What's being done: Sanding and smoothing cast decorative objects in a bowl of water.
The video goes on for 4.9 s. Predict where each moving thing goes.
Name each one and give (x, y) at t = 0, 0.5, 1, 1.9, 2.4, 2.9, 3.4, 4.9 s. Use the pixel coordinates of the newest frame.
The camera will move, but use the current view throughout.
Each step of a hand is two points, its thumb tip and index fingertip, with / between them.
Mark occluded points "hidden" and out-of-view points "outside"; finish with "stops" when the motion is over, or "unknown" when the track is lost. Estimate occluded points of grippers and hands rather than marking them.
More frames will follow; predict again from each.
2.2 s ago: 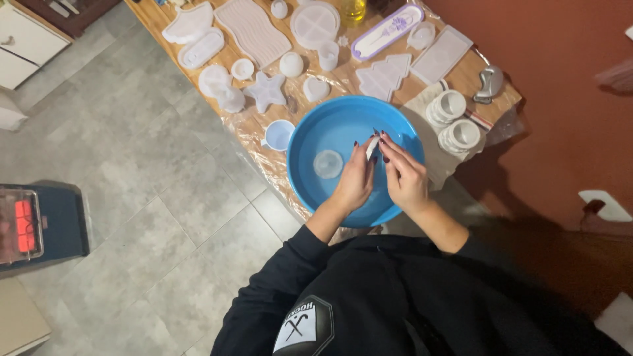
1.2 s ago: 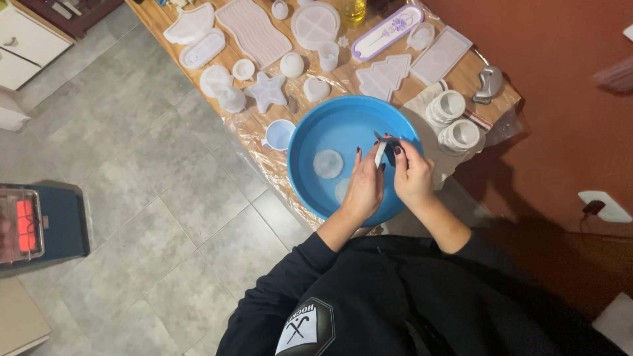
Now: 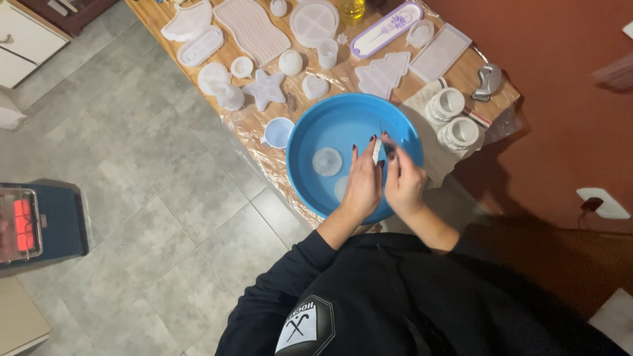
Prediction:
white oblong cast tray: (377, 150) (378, 150) (380, 150) (362, 151) (365, 158) (345, 123) (341, 128) (354, 153)
black and tan sandpaper piece: (387, 146) (389, 146) (389, 146) (380, 159) (390, 160) (421, 135) (375, 144) (388, 119)
left hand: (379, 166)/(373, 140) (378, 166)/(374, 140) (381, 168)/(375, 141) (366, 162)/(371, 140) (373, 175)/(374, 151) (346, 125)/(341, 106) (325, 111)/(327, 101) (363, 136)/(364, 118)
right hand: (391, 158)/(388, 142) (393, 157)/(388, 141) (394, 153)/(390, 138) (377, 172)/(380, 154) (394, 161)/(405, 152) (428, 141)/(444, 98) (372, 141)/(377, 123) (385, 120)/(386, 99)

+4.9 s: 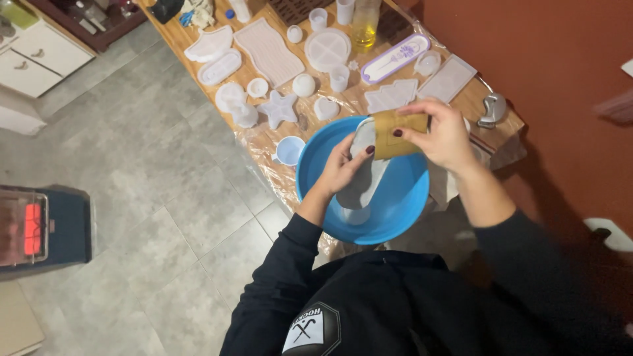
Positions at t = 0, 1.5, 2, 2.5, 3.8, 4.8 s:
white oblong cast tray: (363, 166) (367, 154) (362, 151) (355, 155) (358, 165) (352, 161)
black and tan sandpaper piece: (398, 134) (405, 141) (430, 135) (378, 156) (373, 148) (372, 162)
left hand: (372, 150)/(374, 133) (366, 140)/(365, 128) (348, 132)/(363, 116) (333, 161)/(351, 129) (356, 192)/(370, 136) (337, 183)/(345, 133)
right hand: (394, 136)/(396, 116) (423, 132)/(405, 119) (439, 128)/(422, 122) (385, 167)/(378, 137) (382, 172)/(378, 143) (379, 182)/(371, 160)

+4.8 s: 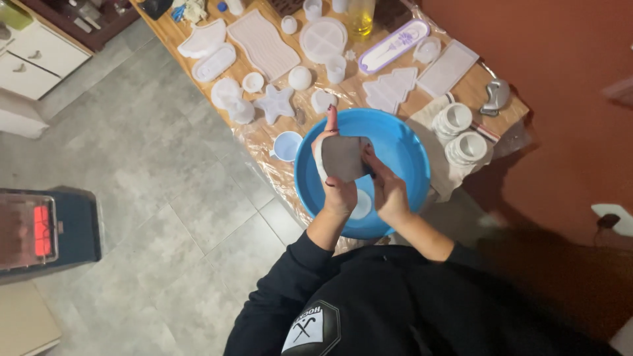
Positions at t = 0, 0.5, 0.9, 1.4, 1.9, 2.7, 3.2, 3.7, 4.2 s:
black and tan sandpaper piece: (367, 156) (374, 158) (369, 150) (350, 169) (345, 168) (348, 187) (370, 162) (357, 130) (362, 137)
left hand: (327, 182)/(335, 130) (308, 177)/(322, 121) (311, 180)/(328, 126) (302, 171)/(332, 112) (305, 168)/(337, 112) (298, 164)/(346, 109) (300, 161)/(346, 113) (336, 184)/(360, 138) (337, 182)/(362, 143)
right hand: (374, 176)/(366, 154) (374, 179)/(371, 162) (374, 171)/(373, 148) (361, 180)/(346, 163) (368, 180)/(350, 156) (348, 185)/(334, 166) (373, 171)/(366, 155) (355, 164)/(354, 147) (362, 164)/(363, 144)

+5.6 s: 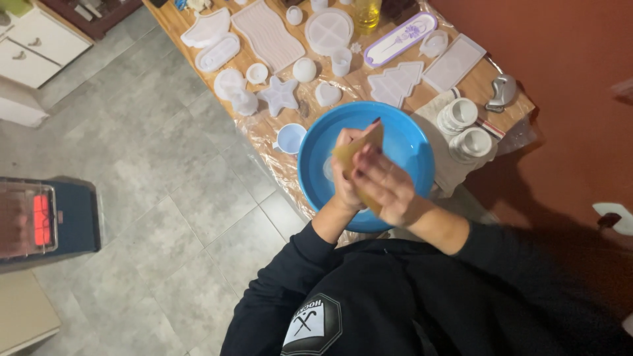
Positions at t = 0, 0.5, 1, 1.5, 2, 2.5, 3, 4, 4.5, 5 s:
white oblong cast tray: hidden (362, 164) (372, 161) (380, 166) (373, 155) (378, 162) (375, 153) (381, 158) (360, 126) (360, 152)
black and tan sandpaper piece: (359, 161) (372, 150) (376, 132) (434, 142) (422, 134) (420, 128) (393, 141) (410, 141) (457, 118) (392, 139)
left hand: (338, 166)/(373, 136) (372, 183)/(346, 126) (376, 186)/(343, 122) (386, 187)/(380, 134) (407, 180)/(385, 122) (372, 156)/(391, 162) (381, 154)/(376, 143) (389, 163)/(381, 147) (353, 138)/(364, 133) (346, 132)/(375, 138)
right hand: (372, 177)/(365, 158) (394, 172)/(387, 152) (400, 164)/(388, 148) (451, 142)/(446, 117) (420, 145)/(425, 129) (415, 143)/(403, 116) (414, 148)/(386, 122) (402, 155)/(395, 131) (482, 107)/(469, 102) (407, 124)/(401, 117)

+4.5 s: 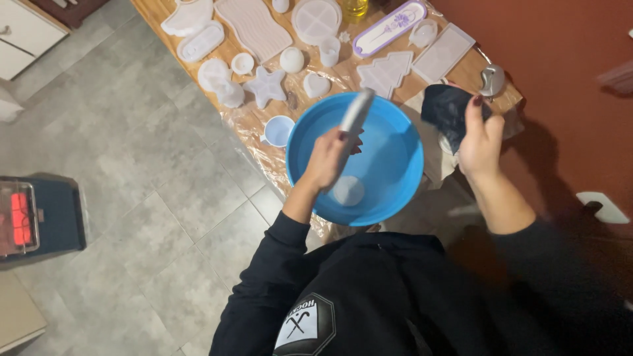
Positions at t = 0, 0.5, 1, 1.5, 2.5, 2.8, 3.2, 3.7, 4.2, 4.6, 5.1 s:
white oblong cast tray: (353, 121) (353, 147) (335, 137) (356, 133) (366, 134) (365, 140) (376, 138) (375, 146) (375, 146) (375, 151) (371, 144)
black and tan sandpaper piece: (451, 112) (385, 133) (360, 122) (367, 117) (384, 108) (375, 105) (381, 109) (375, 133) (376, 132) (376, 138) (386, 138)
left hand: (347, 133)/(358, 128) (340, 127)/(369, 132) (329, 130)/(344, 130) (357, 143)/(360, 137) (355, 148)/(364, 147) (364, 151)/(363, 140) (380, 156)/(375, 127) (386, 161)/(370, 122) (388, 159)/(366, 122) (389, 160)/(370, 123) (385, 157)/(365, 121)
right hand: (476, 101)/(463, 96) (400, 118)/(395, 111) (381, 146)/(379, 153) (369, 149)/(353, 136) (396, 109)/(391, 93) (393, 129)/(375, 107) (383, 142)/(380, 111) (389, 150)/(372, 121) (392, 146)/(376, 117) (388, 145)/(374, 120) (399, 156)/(384, 131)

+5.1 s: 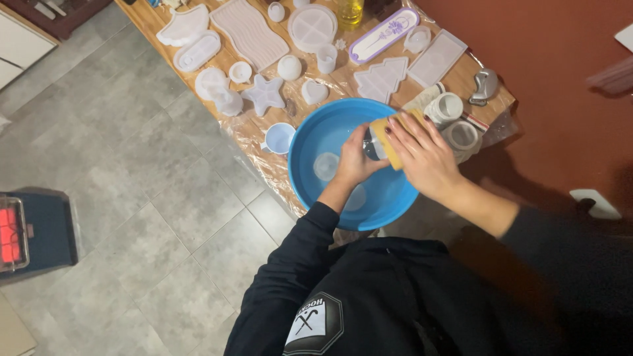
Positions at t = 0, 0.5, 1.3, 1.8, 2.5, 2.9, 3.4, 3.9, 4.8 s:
white oblong cast tray: (376, 145) (378, 145) (383, 148) (386, 154) (379, 147) (383, 147) (383, 148) (378, 152) (377, 151)
black and tan sandpaper piece: (392, 138) (411, 120) (413, 145) (404, 149) (397, 139) (404, 135) (398, 132) stops
left hand: (390, 158)/(370, 123) (392, 162)/(372, 124) (393, 168)/(380, 122) (395, 171)/(388, 130) (393, 154)/(391, 133) stops
right hand: (405, 156)/(390, 131) (424, 114)/(426, 113) (407, 137)/(403, 125) (413, 155)/(394, 141) (408, 148)/(387, 133) (404, 143)/(390, 140) (402, 144)/(387, 141) stops

